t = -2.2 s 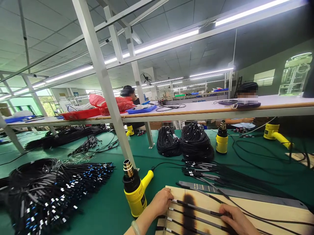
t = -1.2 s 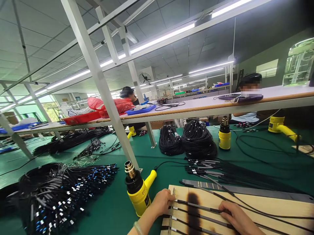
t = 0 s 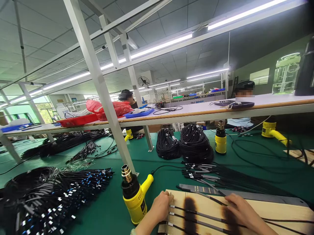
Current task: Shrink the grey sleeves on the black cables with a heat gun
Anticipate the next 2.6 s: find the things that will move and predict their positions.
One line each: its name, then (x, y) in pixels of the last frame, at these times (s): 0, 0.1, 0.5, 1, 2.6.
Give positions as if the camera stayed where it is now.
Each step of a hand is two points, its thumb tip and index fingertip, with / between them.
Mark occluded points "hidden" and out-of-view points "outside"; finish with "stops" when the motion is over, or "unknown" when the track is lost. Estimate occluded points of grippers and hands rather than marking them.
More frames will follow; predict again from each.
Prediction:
right hand: (228, 206)/(224, 203) (226, 206)/(222, 205) (226, 203)/(222, 205) (223, 203)/(219, 203) (225, 211)/(223, 213)

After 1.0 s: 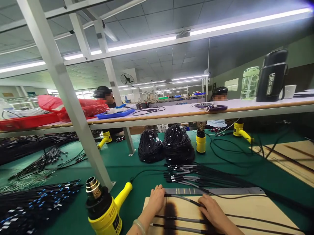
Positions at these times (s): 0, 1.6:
black cable with grey sleeve: (199, 205) (197, 215)
left hand: (159, 196)/(165, 195) (149, 216)/(152, 219)
right hand: (203, 207)/(200, 207) (204, 215)/(203, 218)

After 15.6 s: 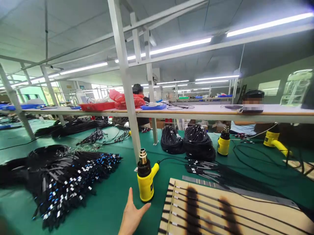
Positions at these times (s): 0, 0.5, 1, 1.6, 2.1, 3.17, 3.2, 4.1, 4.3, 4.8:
yellow and black heat gun: (146, 180) (146, 165) (166, 154) (201, 155) (205, 156) (202, 156) (202, 156) (198, 158) stops
left hand: (147, 200)/(131, 188) (151, 173)/(143, 166) (157, 150)/(164, 144) (173, 160)/(170, 145) (166, 183)/(165, 178) (168, 184)/(167, 179) stops

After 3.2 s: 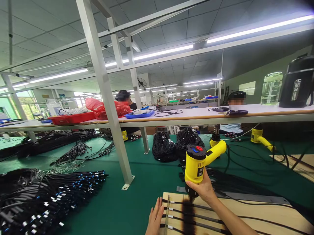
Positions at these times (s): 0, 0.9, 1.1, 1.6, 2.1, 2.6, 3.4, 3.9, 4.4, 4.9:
yellow and black heat gun: (196, 168) (191, 170) (191, 170) (189, 171) (188, 170) (187, 171) (186, 172) (192, 175) (194, 177) (190, 176)
right hand: (187, 180)/(194, 168) (182, 183)/(189, 169) (182, 184)/(189, 169) (181, 185)/(187, 170) (180, 185)/(186, 169) (179, 185)/(185, 169) (179, 187)/(185, 172) (184, 190)/(190, 175) (186, 193)/(192, 177) (182, 193)/(188, 176)

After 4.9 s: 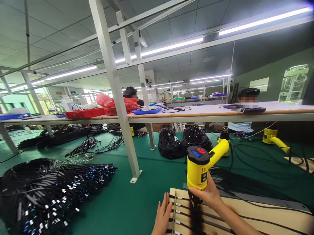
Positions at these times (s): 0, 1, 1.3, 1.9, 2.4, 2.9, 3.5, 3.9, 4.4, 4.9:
yellow and black heat gun: (199, 173) (197, 175) (196, 175) (195, 171) (194, 168) (202, 177) (206, 180) (203, 179) (200, 177) (200, 177)
left hand: (171, 203)/(168, 193) (170, 204)/(167, 193) (170, 204)/(167, 194) (169, 204)/(167, 193) (176, 217)/(174, 203) (170, 201)/(167, 191) (168, 214)/(170, 206) (173, 230)/(174, 213) (170, 217)/(171, 207) (170, 220)/(172, 210)
right hand: (191, 188)/(196, 172) (189, 190)/(194, 173) (190, 190)/(194, 173) (188, 184)/(194, 168) (187, 181)/(193, 167) (195, 193)/(199, 174) (198, 196)/(203, 180) (194, 195)/(200, 178) (192, 192)/(198, 175) (192, 192)/(197, 176)

